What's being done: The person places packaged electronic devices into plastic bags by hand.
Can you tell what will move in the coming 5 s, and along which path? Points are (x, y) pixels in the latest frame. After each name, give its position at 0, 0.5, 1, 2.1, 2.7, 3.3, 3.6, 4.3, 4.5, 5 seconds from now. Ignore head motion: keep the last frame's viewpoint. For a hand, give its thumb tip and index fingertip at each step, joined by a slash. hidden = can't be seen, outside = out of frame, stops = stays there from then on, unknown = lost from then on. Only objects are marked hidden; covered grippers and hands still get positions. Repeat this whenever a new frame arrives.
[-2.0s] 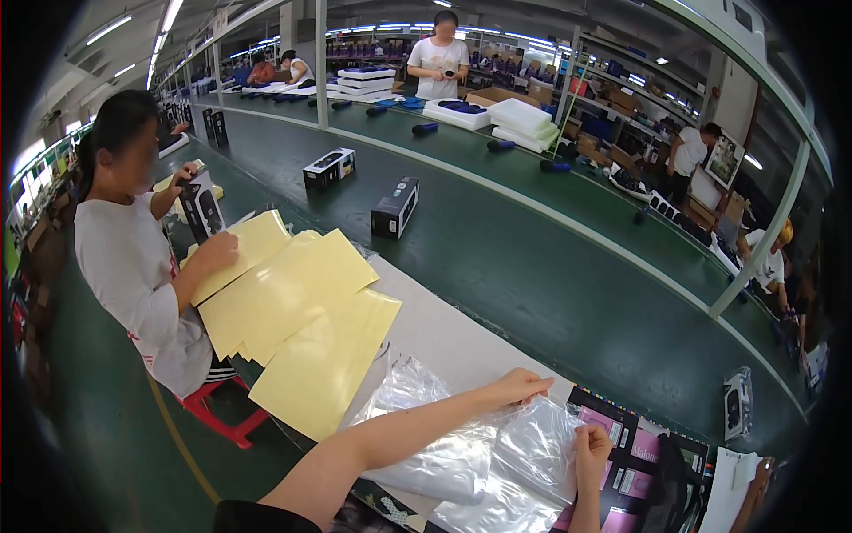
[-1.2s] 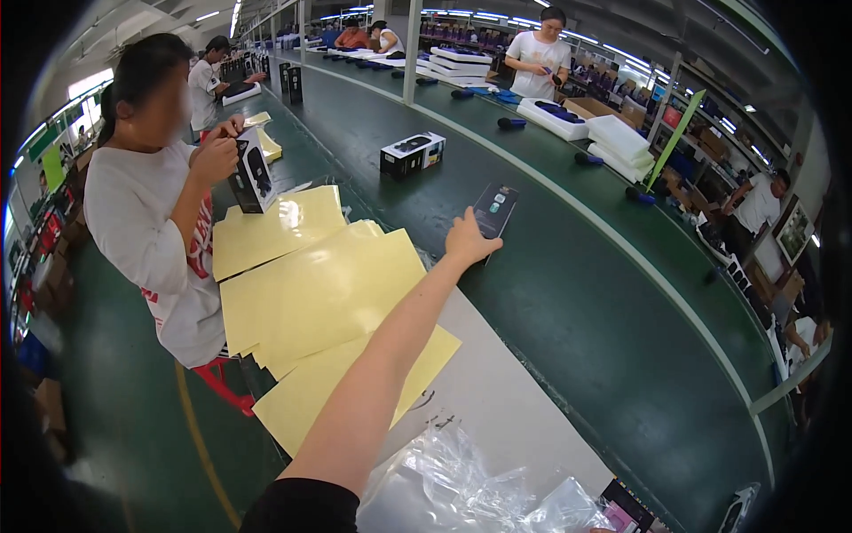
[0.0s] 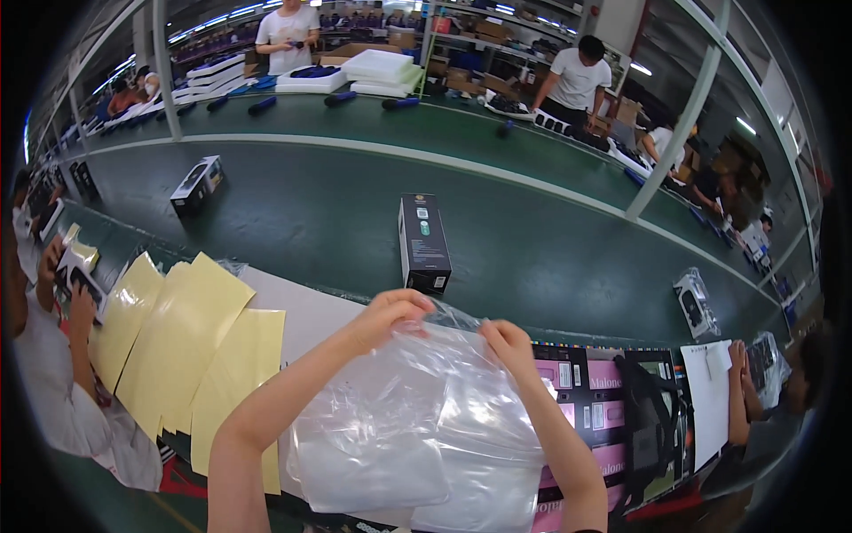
black and white product box: (423, 243) (423, 243) (443, 256) (457, 323) (575, 264) (614, 281) stops
clear plastic bag: (419, 393) (410, 352) (423, 261) (453, 318) (575, 262) (614, 281) stops
clear plastic bag: hidden hidden hidden hidden (498, 414) (498, 414) (498, 414) (509, 417) (548, 442) (474, 444)
left hand: (422, 314)/(431, 315) (410, 265)/(407, 282) (420, 218)/(429, 214) (439, 227)/(437, 249) (499, 430)/(483, 393) (471, 431)/(463, 423) (476, 428)/(463, 420) (485, 406)/(472, 409) (488, 381)/(482, 396) (487, 380)/(485, 384)
right hand: (487, 323)/(480, 333) (469, 264)/(460, 273) (487, 222)/(477, 229) (470, 281)/(454, 277) (566, 239)/(616, 214) (545, 306)/(543, 293) (480, 496)/(488, 475) (583, 410)/(584, 407) (604, 391)/(599, 390) (520, 370)/(523, 367)

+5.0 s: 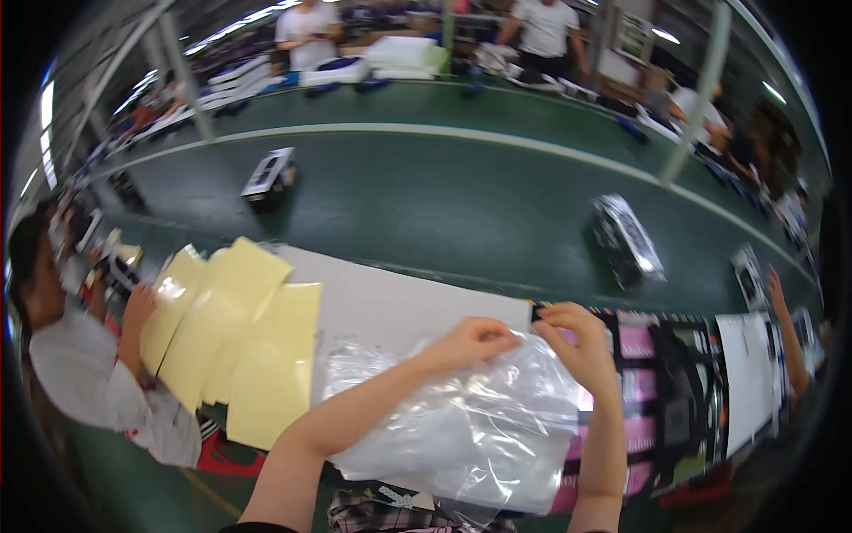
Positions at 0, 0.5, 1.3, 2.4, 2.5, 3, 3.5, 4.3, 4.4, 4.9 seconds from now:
black and white product box: (270, 177) (270, 177) (275, 178) (382, 175) (382, 179) (463, 208) (463, 208) (470, 207) (477, 209) (476, 217)
clear plastic bag: (499, 406) (486, 394) (463, 384) (453, 361) (451, 365) (440, 374) (412, 334) (413, 242) (424, 229) (466, 218)
left hand: (512, 340)/(511, 345) (485, 294)/(497, 315) (281, 201)/(248, 191) (431, 183)/(415, 170) (419, 189)/(398, 173) (505, 269)/(498, 256) (426, 253)/(431, 250) (444, 187)/(448, 183) (445, 188)/(450, 188) (441, 199)/(448, 205)
right hand: (541, 327)/(545, 324) (548, 322)/(544, 338) (528, 371)/(525, 373) (496, 365)/(497, 376) (496, 364)/(496, 375) (495, 351)/(485, 352) (494, 252)/(486, 257) (508, 189)/(501, 185) (506, 189)/(499, 186) (512, 214)/(508, 204)

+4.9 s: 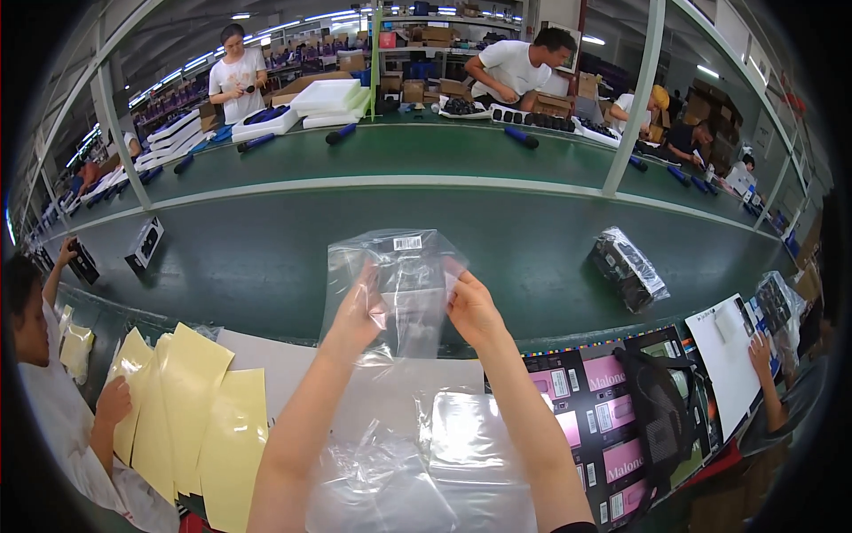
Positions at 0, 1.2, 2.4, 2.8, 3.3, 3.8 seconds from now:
black and white product box: (410, 286) (468, 381) (621, 303) stops
clear plastic bag: (395, 296) (475, 384) (621, 304) stops
left hand: (371, 267)/(380, 272) (428, 283)/(423, 288) (455, 393)/(455, 372) (437, 388)/(440, 380) (439, 394)/(443, 387) (459, 403)/(464, 376)
right hand: (450, 272)/(446, 260) (458, 370)/(488, 333) (528, 413)/(537, 399) (535, 403)/(540, 400) (539, 398)/(542, 395) (550, 404)/(550, 402)

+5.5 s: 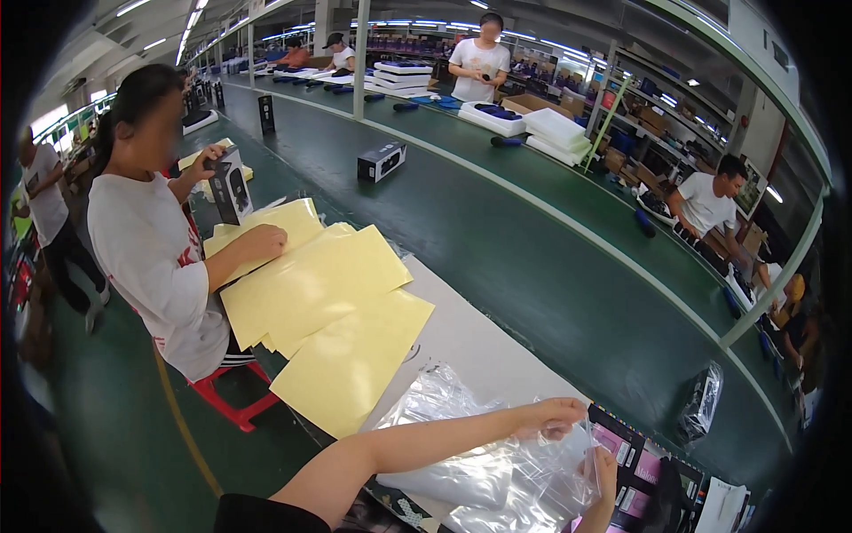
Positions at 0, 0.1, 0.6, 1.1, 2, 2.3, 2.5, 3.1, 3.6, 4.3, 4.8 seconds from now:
left hand: (581, 411)/(582, 421) (583, 416)/(585, 432) (573, 452)/(576, 448) (582, 445)/(576, 451) (587, 434)/(569, 440) (579, 417)/(575, 434) (576, 422)/(576, 434) (567, 431)/(577, 434) stops
right hand: (603, 446)/(592, 455) (600, 447)/(590, 455) (617, 449)/(605, 450) (621, 455)/(612, 452) (602, 445)/(595, 453) (583, 448)/(578, 460) stops

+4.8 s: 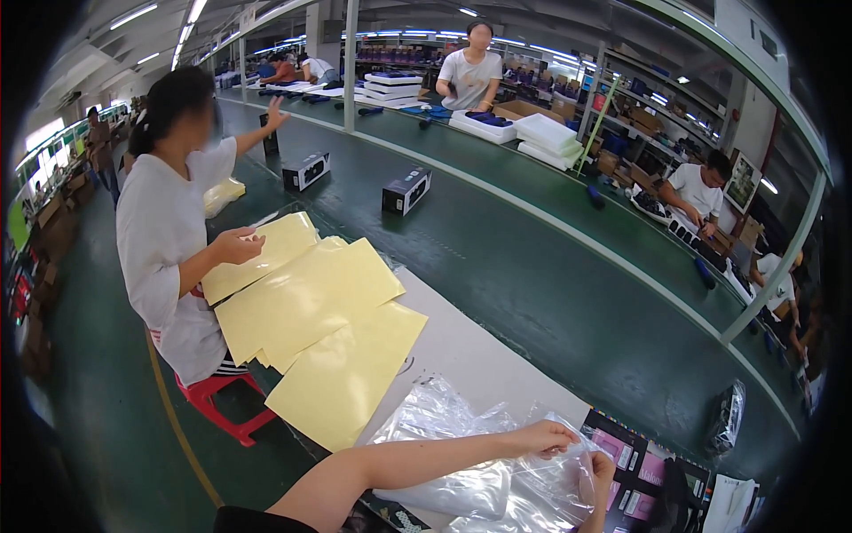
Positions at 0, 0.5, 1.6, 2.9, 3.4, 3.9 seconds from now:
black and white product box: (406, 191) (406, 191) (406, 191) (406, 191) (446, 196) (542, 254)
clear plastic bag: (549, 485) (550, 485) (547, 485) (532, 468) (524, 463) (510, 471)
left hand: (570, 442)/(578, 443) (571, 444)/(579, 445) (572, 445)/(579, 446) (581, 368)/(589, 328) (444, 215)/(420, 188) (532, 288)/(516, 254)

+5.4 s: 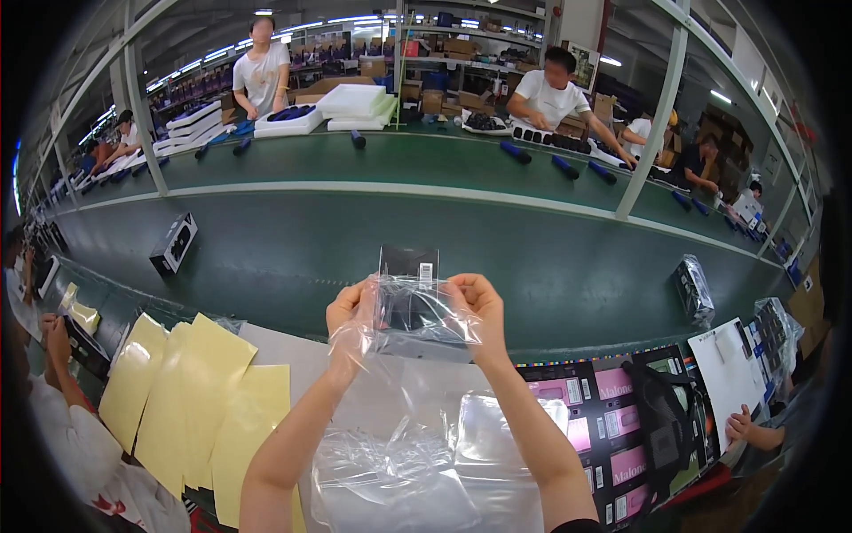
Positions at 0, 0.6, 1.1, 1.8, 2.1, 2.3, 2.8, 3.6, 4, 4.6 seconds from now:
black and white product box: (409, 293) (432, 278) (433, 347) (575, 284) (605, 296) (619, 316) stops
clear plastic bag: (403, 340) (417, 284) (430, 349) (574, 285) (606, 297) (621, 319) stops
clear plastic bag: hidden hidden hidden (511, 440) (511, 440) (511, 440) (513, 442) (538, 460) (510, 478) (491, 479)
left hand: (371, 279)/(381, 279) (394, 246)/(408, 247) (403, 286)/(405, 304) (480, 446)/(471, 444) (470, 440)/(468, 437) (466, 435)/(464, 431) (461, 425)/(459, 423) (485, 450)/(486, 445) (493, 440)/(510, 417) (476, 417)/(486, 435)
right hand: (451, 283)/(450, 282) (454, 246)/(449, 250) (452, 310)/(464, 309) (562, 282)/(608, 257) (562, 304)/(577, 286) (532, 415)/(537, 403) (543, 413)/(545, 410) (585, 447)/(596, 440) (541, 426)/(543, 427) (538, 431)/(530, 441)

